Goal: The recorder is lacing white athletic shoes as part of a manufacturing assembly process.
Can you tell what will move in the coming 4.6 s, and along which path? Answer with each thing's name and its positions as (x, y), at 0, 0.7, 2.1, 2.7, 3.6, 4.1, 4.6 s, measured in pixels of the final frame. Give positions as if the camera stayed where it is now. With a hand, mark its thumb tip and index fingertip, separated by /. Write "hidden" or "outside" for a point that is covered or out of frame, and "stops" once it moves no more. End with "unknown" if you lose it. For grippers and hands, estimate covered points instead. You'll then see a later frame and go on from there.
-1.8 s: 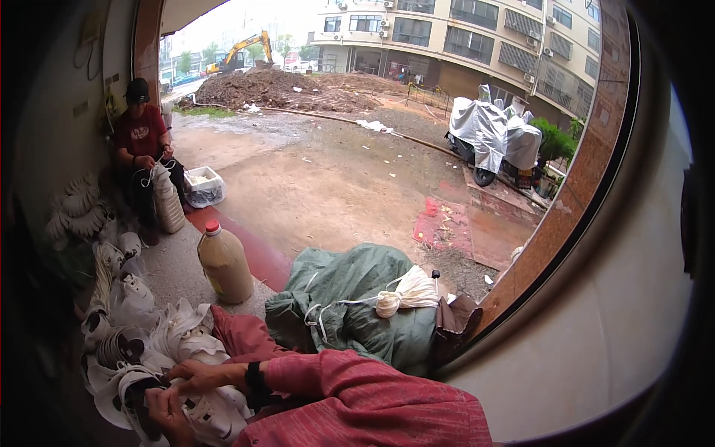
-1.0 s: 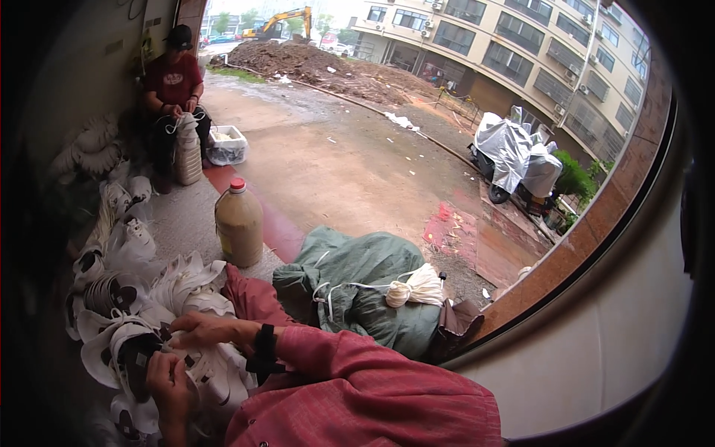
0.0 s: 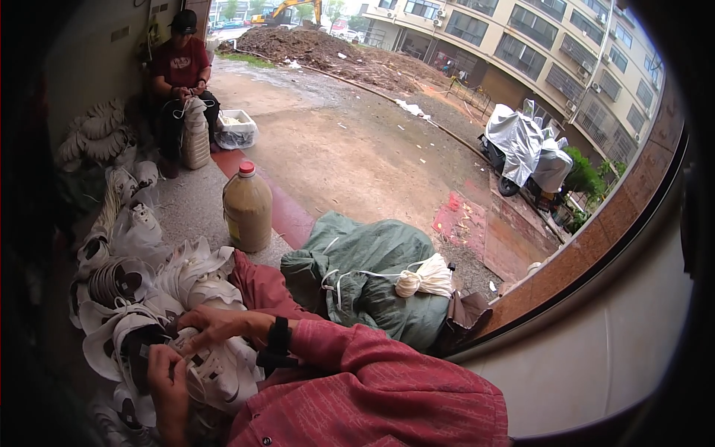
flat white shoelace: (192, 356) (194, 358) (196, 360) (203, 366) stops
left hand: (181, 365)/(176, 364) (179, 363)/(174, 361) (186, 361)/(181, 360) (191, 360)/(186, 359) (198, 362)/(193, 361) (200, 370)/(195, 367) (202, 367)/(195, 363)
right hand: (188, 354)/(177, 338) (193, 357)/(183, 348) (190, 349)/(181, 342) (189, 333)/(192, 337) (205, 356)/(193, 345) (212, 358)/(192, 341) (212, 354)/(190, 342)

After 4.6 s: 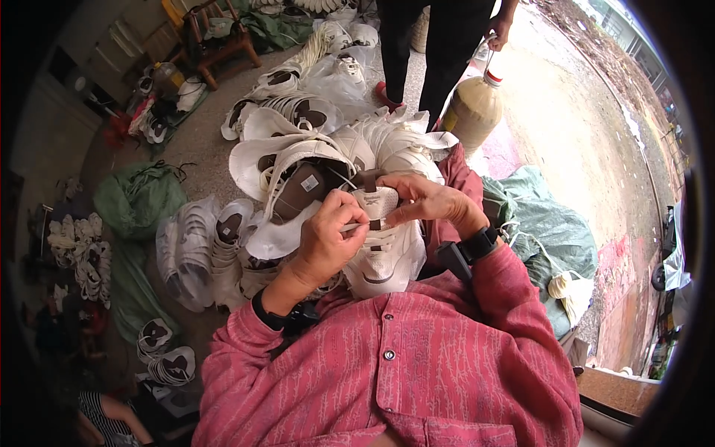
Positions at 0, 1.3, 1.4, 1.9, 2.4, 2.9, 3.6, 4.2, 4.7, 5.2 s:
flat white shoelace: (366, 232) (383, 220) (400, 211) (411, 215) (384, 221) (370, 226) stops
left hand: (363, 230)/(362, 223) (360, 226)/(358, 185) (361, 218)/(364, 186) (360, 216)/(355, 183) (350, 236)/(339, 232) (315, 223)/(309, 220) (383, 213)/(385, 204) (384, 220)/(386, 213) (387, 218)/(388, 207) (378, 202)/(375, 195)
right hand: (386, 225)/(369, 199) (429, 184)/(421, 182) (514, 151)/(508, 140) (560, 189)/(554, 181) (454, 182)/(446, 179) (411, 205)/(408, 214) (400, 212)/(402, 220) (397, 224)/(397, 202) (398, 211)/(399, 202) (400, 222)/(396, 205)

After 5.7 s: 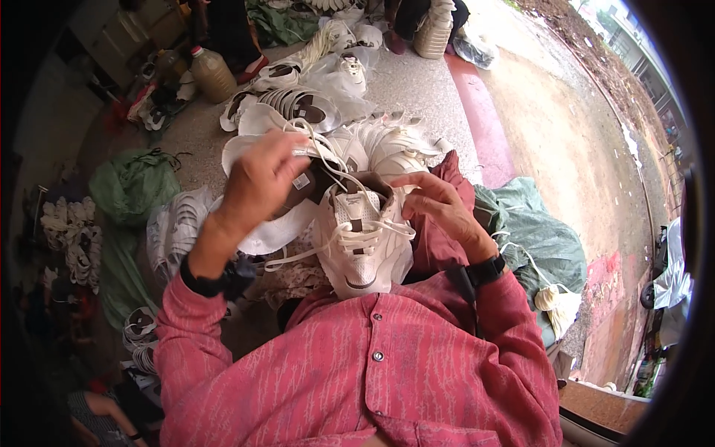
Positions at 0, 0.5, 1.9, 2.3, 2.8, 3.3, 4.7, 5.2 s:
flat white shoelace: (360, 228) (373, 231) (368, 231) (371, 228) (373, 227) (369, 228) (344, 226) (348, 225)
left hand: (302, 162)/(302, 144) (371, 216)/(373, 203) (363, 222)/(371, 212) (371, 227)/(368, 219) (376, 209)/(373, 200) (373, 189)/(368, 181) (210, 267)/(215, 266) (165, 241)/(168, 229)
right hand: (410, 200)/(401, 195) (406, 232)/(402, 239) (401, 224)/(390, 214) (410, 215)/(405, 206) (401, 225)/(405, 213) (393, 230)/(383, 218) (452, 144)/(435, 137) (446, 205)/(444, 191)

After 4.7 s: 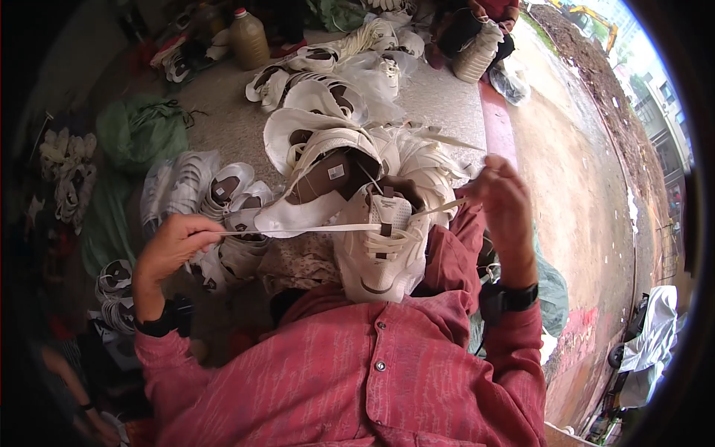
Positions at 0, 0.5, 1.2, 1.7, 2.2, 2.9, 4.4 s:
left hand: (216, 238)/(222, 237) (170, 198)/(176, 186) (143, 204)/(150, 177) (343, 214)/(341, 214) (361, 221)/(353, 219) (355, 224)/(357, 209) (364, 248)/(357, 230)
right hand: (494, 175)/(479, 164) (468, 229)/(469, 215) (434, 238)/(435, 232) (387, 219)/(384, 210) (379, 230)/(376, 218) (376, 228)/(376, 219) (449, 171)/(437, 169)

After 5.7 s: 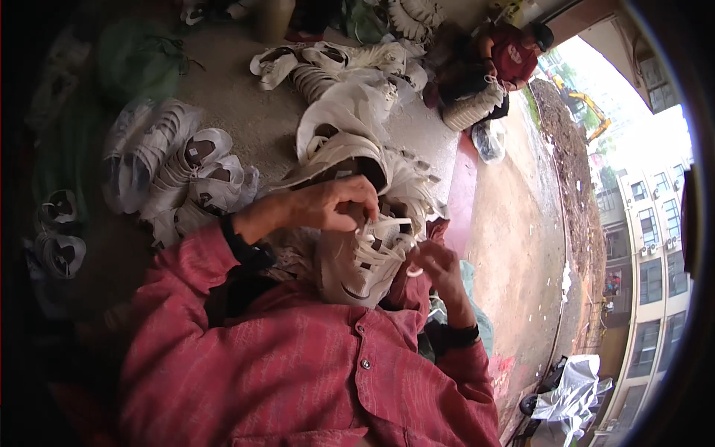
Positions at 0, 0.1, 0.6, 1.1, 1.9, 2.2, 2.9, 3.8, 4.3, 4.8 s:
white sneaker upper with brown trim: (360, 253) (361, 255) (365, 254) (365, 255) (370, 254) (372, 255) (423, 263) (367, 254) (382, 255) (369, 256)
flat white shoelace: (382, 231) (382, 236) (376, 238) (372, 239) (379, 225) (400, 218) (410, 247) (373, 233) (385, 238) (375, 236)
left hand: (355, 226)/(366, 223) (346, 239)/(358, 234) (362, 231)/(368, 220) (383, 215)/(383, 210) (381, 228)/(379, 216) (382, 237)/(379, 223) (395, 191)/(390, 209) (245, 175)/(247, 179) (248, 110)/(259, 122) (356, 195)/(350, 196)
right hand: (415, 254)/(415, 255) (435, 242)/(427, 247) (462, 208)/(448, 208) (456, 197)/(441, 203) (425, 205)/(423, 198) (438, 203)/(432, 188) (400, 359)/(384, 364) (470, 244)/(467, 237) (460, 243)/(455, 236) (404, 248)/(396, 255)

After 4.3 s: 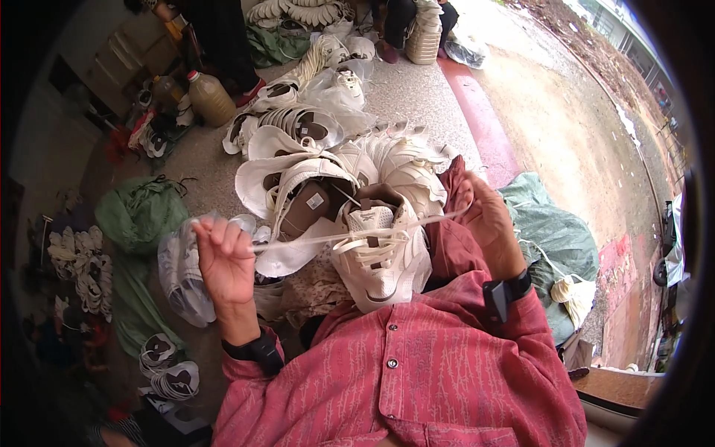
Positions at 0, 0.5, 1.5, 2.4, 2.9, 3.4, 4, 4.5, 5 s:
white sneaker upper with brown trim: (378, 250) (379, 253) (376, 254) (379, 256) (377, 252) (381, 257) (377, 251) (375, 258) (394, 241)
flat white shoelace: (371, 234) (373, 233) (369, 232) (378, 241) (369, 226) (383, 240) (373, 235) (383, 236) (402, 218)
left hand: (191, 225)/(203, 227) (329, 211)/(328, 215) (336, 233)/(341, 240) (369, 240)/(359, 224) (348, 227)/(346, 231) (396, 222)/(397, 216) (335, 207)/(344, 195) (349, 243)/(368, 233) (321, 296)/(332, 266)
right hand: (474, 177)/(466, 172) (411, 223)/(409, 234) (395, 211)/(393, 199) (364, 220)/(366, 216) (422, 197)/(417, 185) (404, 215)/(406, 216) (428, 231)/(419, 221) (441, 238)/(437, 225) (427, 176)/(411, 174)

